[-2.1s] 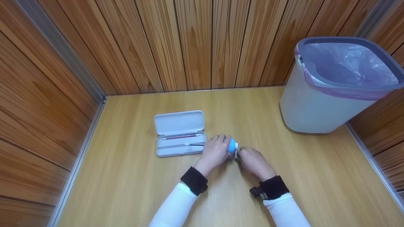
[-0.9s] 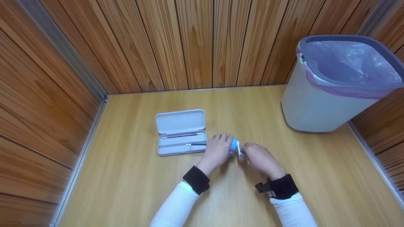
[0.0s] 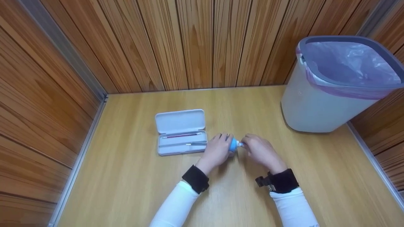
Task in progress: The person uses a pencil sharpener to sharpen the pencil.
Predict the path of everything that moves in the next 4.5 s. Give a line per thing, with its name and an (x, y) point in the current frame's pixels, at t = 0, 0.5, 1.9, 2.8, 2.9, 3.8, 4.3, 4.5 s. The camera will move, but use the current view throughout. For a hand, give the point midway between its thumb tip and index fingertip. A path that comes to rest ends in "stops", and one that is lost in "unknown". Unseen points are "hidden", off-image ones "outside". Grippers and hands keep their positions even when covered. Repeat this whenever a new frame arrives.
right hand: (245, 146) (244, 140) (242, 135) (244, 148) (243, 150) (242, 153) (242, 155) (242, 156)

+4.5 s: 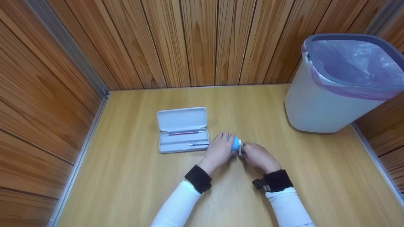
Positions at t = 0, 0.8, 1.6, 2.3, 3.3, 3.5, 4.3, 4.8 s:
right hand: (244, 155) (247, 151) (246, 142) (244, 132) (243, 134) (243, 137) (246, 145) (245, 148)

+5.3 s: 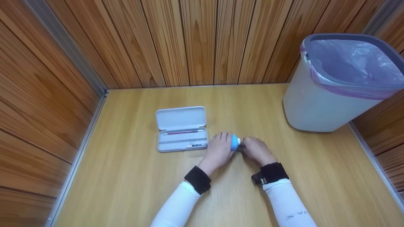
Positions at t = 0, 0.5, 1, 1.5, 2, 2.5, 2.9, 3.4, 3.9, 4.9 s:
right hand: (243, 150) (244, 154) (245, 156) (245, 155) (247, 154) (246, 144) (245, 139) (244, 137) (244, 134) (241, 136)

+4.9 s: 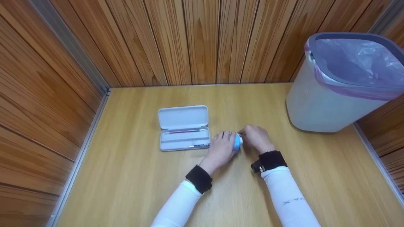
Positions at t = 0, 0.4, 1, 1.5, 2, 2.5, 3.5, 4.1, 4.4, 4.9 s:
right hand: (243, 135) (245, 140) (247, 145) (246, 155) (248, 152) (248, 141) (244, 130) (243, 132) (243, 134) (246, 141)

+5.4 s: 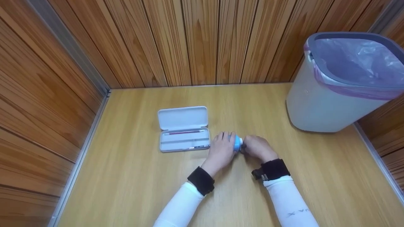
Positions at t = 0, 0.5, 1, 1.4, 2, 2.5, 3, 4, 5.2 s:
blue hand-crank pencil sharpener: (236, 144) (235, 144) (233, 144) (229, 145) (228, 145) (228, 144) stops
black pencil with white end: (206, 146) (206, 146) (205, 146) (206, 146) (206, 145) (205, 146) (205, 146) (203, 147) (183, 146)
left hand: (238, 142) (238, 142) (234, 143) (223, 145) (220, 145) (220, 143) (219, 143) (216, 145) (194, 143)
right hand: (248, 150) (245, 147) (240, 133) (226, 138) (222, 143) (221, 144) (221, 144) (221, 144) (223, 141)

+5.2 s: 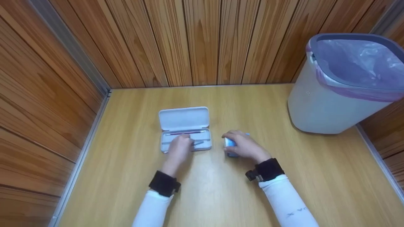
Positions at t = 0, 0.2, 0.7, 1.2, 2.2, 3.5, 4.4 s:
blue hand-crank pencil sharpener: (232, 145) (231, 145) (232, 145) (232, 145) (231, 145) (240, 149) (233, 144)
black pencil with white end: (184, 146) (175, 139) (178, 137) (181, 137) (186, 138) stops
left hand: (195, 144) (187, 138) (187, 136) unknown
right hand: (225, 142) (224, 144) (225, 144) (225, 144) (225, 142) (249, 140) (245, 149)

